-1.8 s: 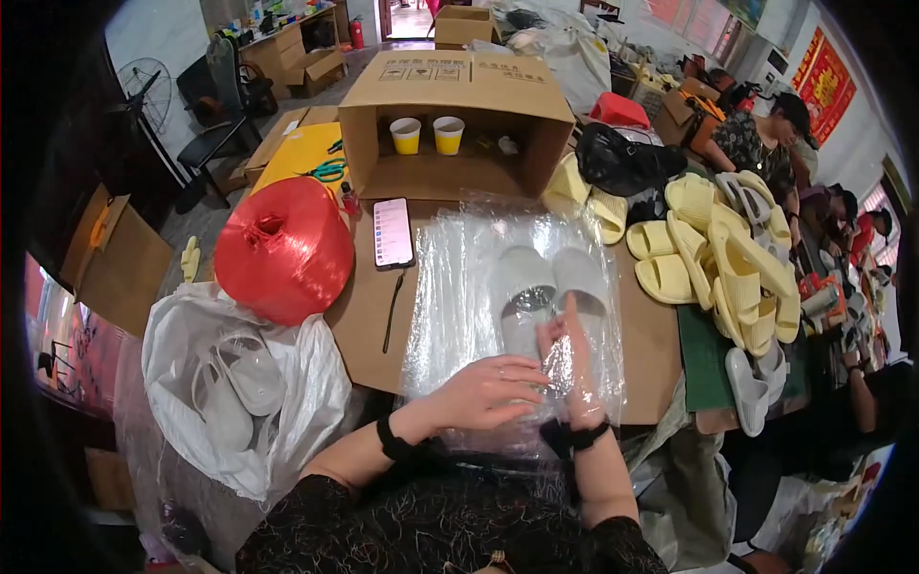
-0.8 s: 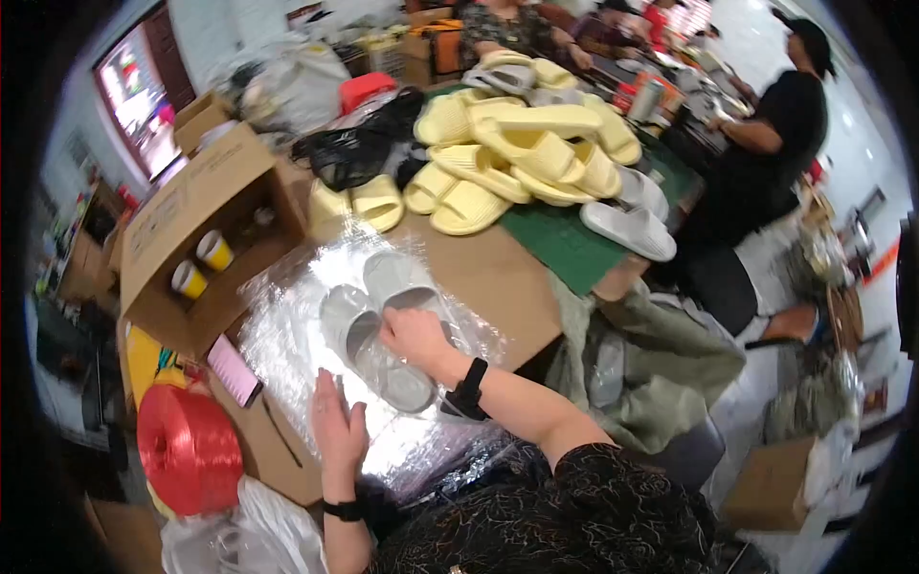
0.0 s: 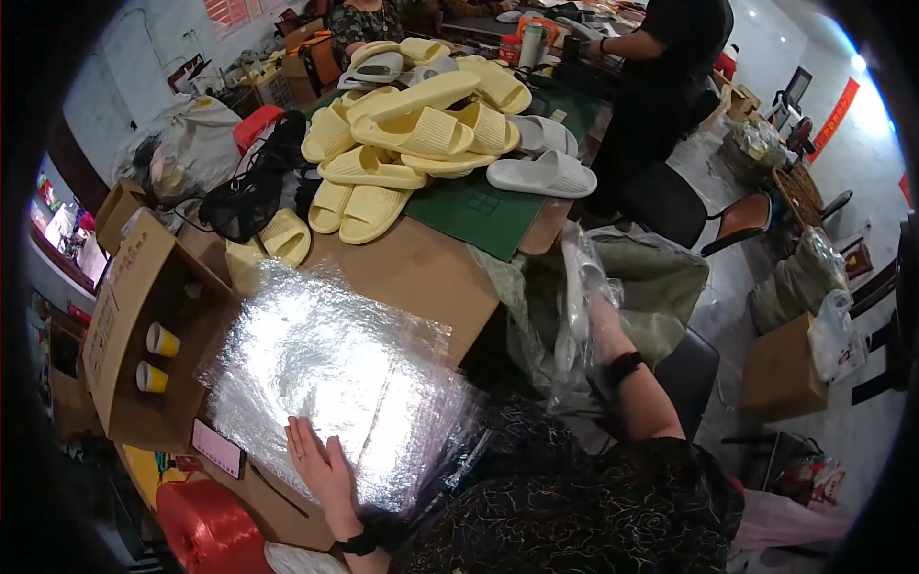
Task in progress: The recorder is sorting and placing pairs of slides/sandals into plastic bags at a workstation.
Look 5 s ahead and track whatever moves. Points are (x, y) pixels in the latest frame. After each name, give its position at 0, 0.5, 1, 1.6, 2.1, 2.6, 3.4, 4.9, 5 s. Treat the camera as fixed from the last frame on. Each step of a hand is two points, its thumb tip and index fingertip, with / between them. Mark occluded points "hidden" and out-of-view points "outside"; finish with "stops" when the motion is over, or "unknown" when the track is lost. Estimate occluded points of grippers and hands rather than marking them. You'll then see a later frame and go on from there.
gray slides in clear plastic bag: (580, 294) (565, 318) (565, 318) (565, 318) hidden hidden hidden hidden hidden
pair of gray slides: (541, 161) (541, 161) (540, 165) (559, 97) (360, 270) (360, 282) (353, 267) (486, 285) (488, 290)
left hand: (329, 441)/(301, 420) (329, 441)/(302, 419) (334, 442)/(304, 424) (337, 440)/(307, 421) (340, 435)/(308, 418) (339, 433)/(309, 416) (341, 434)/(313, 417) (372, 418)/(356, 399) (373, 417)/(354, 396)
right hand: (584, 286)/(577, 288) (567, 256)/(572, 250) (551, 185)/(590, 180) (575, 105)/(631, 91) (405, 229)/(397, 165) (389, 240)/(367, 223) (345, 265)/(365, 260) (510, 284)/(511, 277) (511, 287)/(512, 279)

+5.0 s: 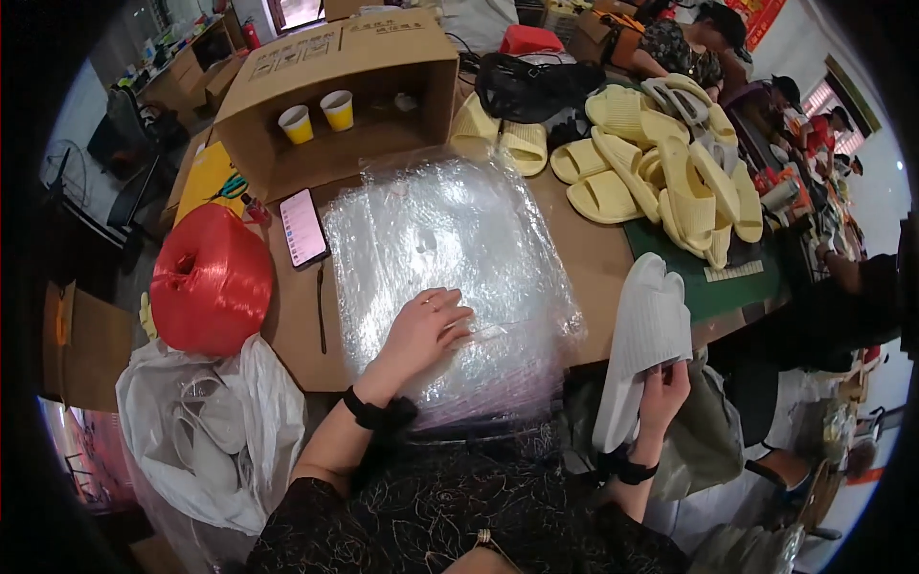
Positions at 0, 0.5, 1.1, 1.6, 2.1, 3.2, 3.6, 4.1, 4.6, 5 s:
pair of gray slides: (645, 342) (627, 348) (604, 351) (597, 354) (534, 368) (476, 289) (470, 268) (465, 266) (465, 256) (460, 252)
left hand: (468, 339)/(469, 309) (472, 338)/(470, 311) (460, 312)/(465, 303) (468, 320)/(467, 305) (481, 330)/(489, 311) (497, 365)/(511, 352) (464, 372)/(478, 363) (406, 309)/(401, 279) (404, 314)/(398, 277) (400, 315)/(394, 279)
right hand: (656, 355)/(659, 350) (635, 360)/(642, 351) (614, 363)/(624, 353) (605, 367)/(618, 353) (538, 376)/(556, 373) (493, 298)/(494, 302) (465, 263)/(487, 247) (516, 345)/(515, 344) (453, 262)/(479, 258) (449, 255)/(463, 254)

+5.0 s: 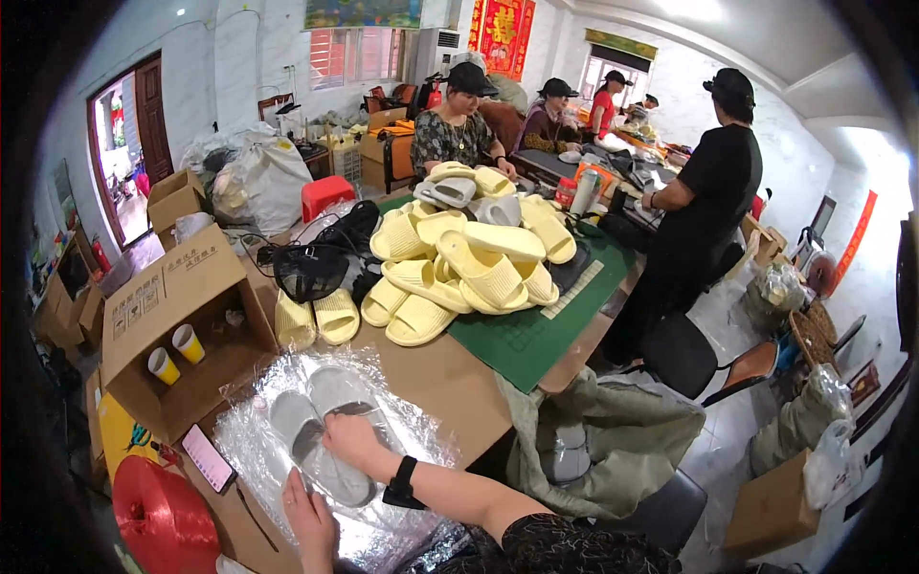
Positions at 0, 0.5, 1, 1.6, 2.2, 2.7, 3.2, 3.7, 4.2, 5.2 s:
pair of gray slides: (330, 428) (397, 434) (581, 446) hidden hidden hidden hidden hidden hidden hidden
pair of yellow slides: (488, 255) (488, 255) (488, 255) (488, 255) (485, 259) (386, 352) (395, 424) (369, 429) (395, 407) (473, 401)
clear plastic bag: (342, 439) (402, 444) (590, 455) hidden hidden hidden hidden hidden hidden hidden
left hand: (315, 498)/(294, 473) (324, 498)/(303, 474) (325, 492)/(305, 470) (324, 503)/(298, 482) (329, 499)/(305, 478) (328, 497)/(304, 478) (331, 494)/(305, 476) (329, 497)/(306, 474) (333, 494)/(310, 476) (349, 508)/(330, 477)
right hand: (323, 434)/(335, 428) (402, 428)/(407, 427) (585, 447)/(576, 441) (569, 394)/(575, 389) (514, 271)/(509, 274) (438, 294)/(432, 290) (423, 361)/(427, 349) (368, 453)/(385, 401) (394, 402)/(415, 386) (490, 399)/(488, 380)

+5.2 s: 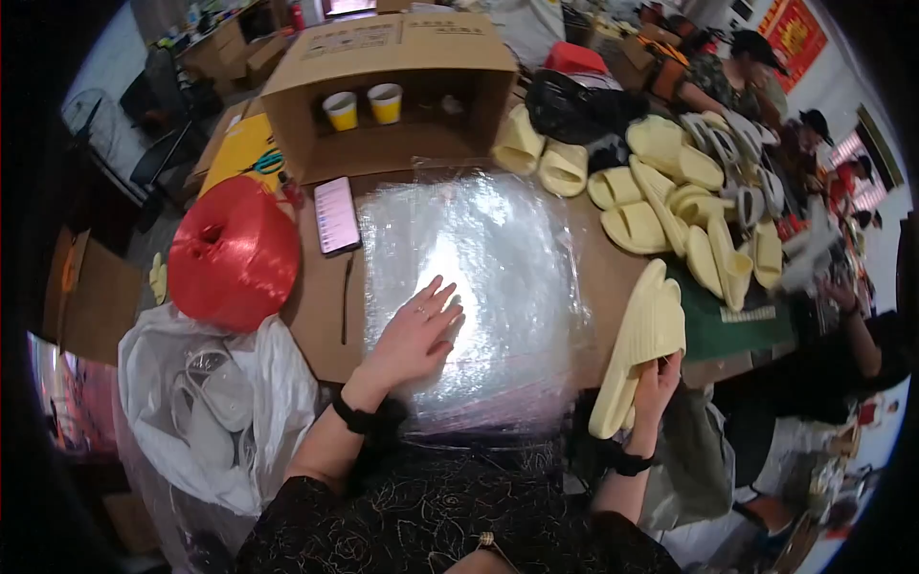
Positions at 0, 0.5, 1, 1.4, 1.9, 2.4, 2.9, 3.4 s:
pair of yellow slides: (642, 342) (639, 369) (557, 388) (544, 382) (513, 278) (512, 284) stops
clear plastic bag: (477, 294) (486, 291) (481, 285) (490, 282) (501, 284) (503, 300) stops
left hand: (452, 349)/(461, 309) (482, 337)/(491, 310) (488, 310)/(494, 302) (510, 343)/(522, 333) (510, 398)/(532, 390) (459, 345)/(457, 302) (448, 335)/(447, 292) (446, 339)/(445, 295)
right hand: (650, 351)/(661, 332) (640, 376)/(659, 355) (564, 414)/(579, 383) (541, 390)/(558, 380) (507, 287)/(528, 286) (524, 393)/(526, 353) (587, 374)/(595, 362) (505, 287)/(530, 289)

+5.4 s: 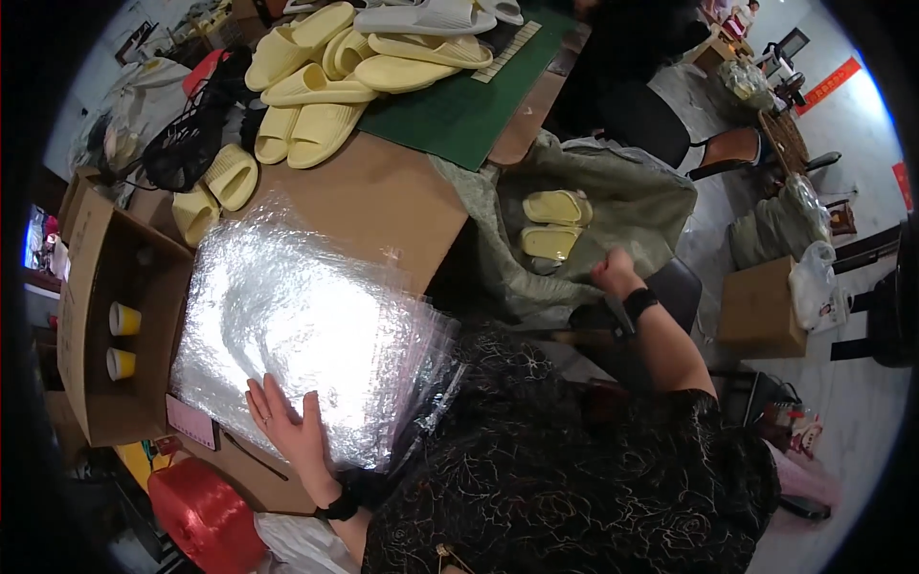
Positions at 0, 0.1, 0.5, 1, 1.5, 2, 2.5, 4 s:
pair of yellow slides: (319, 89) (319, 89) (319, 89) (319, 89) (319, 89) (319, 89) (319, 89) (290, 85)
green woven sack: (586, 230) (581, 230) (578, 230) (592, 226) (577, 245) (575, 242) (570, 236) (497, 338)
right hand: (599, 255)/(601, 258) (581, 287)/(587, 287) (560, 300)/(572, 284) (747, 234)/(727, 215) (655, 328)/(646, 323) (669, 315)/(666, 320) (633, 281)/(662, 262) (318, 117)/(322, 100)

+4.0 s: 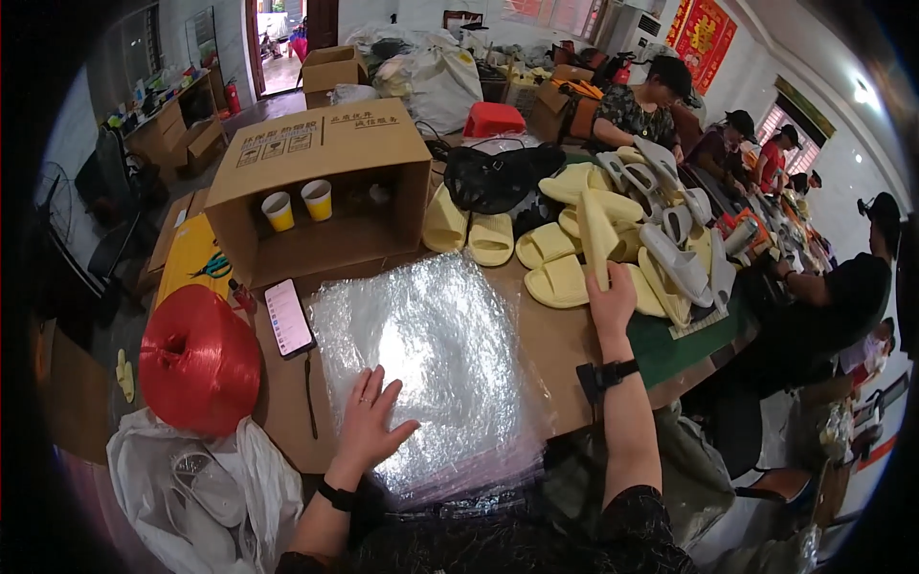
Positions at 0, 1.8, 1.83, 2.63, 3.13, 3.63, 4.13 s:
pair of yellow slides: (597, 240) (522, 350) (528, 352) (572, 402) (504, 445) (457, 392) (445, 357)
left hand: (414, 425)/(397, 385) (419, 430)/(399, 378) (417, 431)/(399, 379) (436, 414)/(433, 392) (425, 393)/(431, 378) (467, 448)/(484, 426) (422, 446)/(434, 415)
right hand: (589, 275)/(601, 267) (521, 348)/(537, 356) (528, 350)/(544, 359) (582, 404)/(588, 398) (503, 452)/(521, 447) (465, 408)/(474, 401) (462, 435)/(469, 387)

